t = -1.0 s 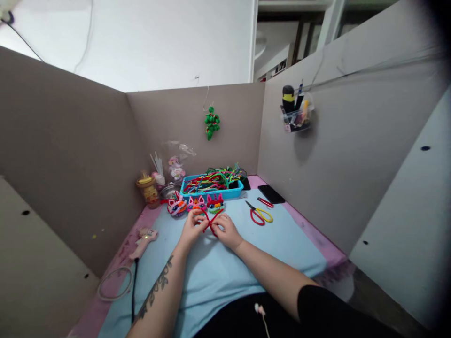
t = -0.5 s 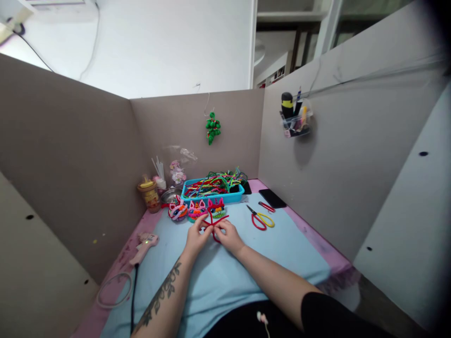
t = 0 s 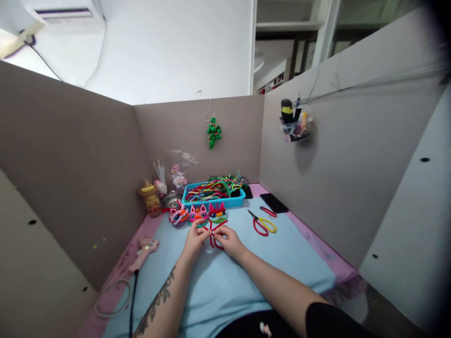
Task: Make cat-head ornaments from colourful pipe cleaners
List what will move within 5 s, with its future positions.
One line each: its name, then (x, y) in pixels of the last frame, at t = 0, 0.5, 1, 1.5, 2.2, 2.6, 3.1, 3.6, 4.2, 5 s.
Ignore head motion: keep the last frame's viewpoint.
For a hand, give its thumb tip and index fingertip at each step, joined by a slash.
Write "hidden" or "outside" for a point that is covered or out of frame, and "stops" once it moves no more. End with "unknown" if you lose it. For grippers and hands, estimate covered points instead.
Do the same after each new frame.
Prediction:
bunch of bent red pipe cleaners: (211, 231) (209, 232) (205, 231) (204, 232) (203, 232) (205, 234) (205, 227) (165, 186) (156, 192) (147, 188)
left hand: (212, 231)/(206, 221) (208, 230)/(204, 223) (205, 230)/(201, 223) (204, 229)/(199, 223) (202, 227)/(198, 222) (206, 230)/(202, 223) (203, 226)/(198, 219) (164, 188)/(164, 190) (157, 196)/(155, 197) (147, 189)/(146, 191)
right hand: (215, 236)/(214, 238) (215, 237)/(214, 239) (215, 236)/(214, 238) (216, 236)/(215, 237) (217, 230)/(218, 235) (217, 235)/(215, 227) (218, 234)/(216, 226) (187, 285)/(181, 269) (185, 325)/(179, 302) (177, 337)/(175, 293)

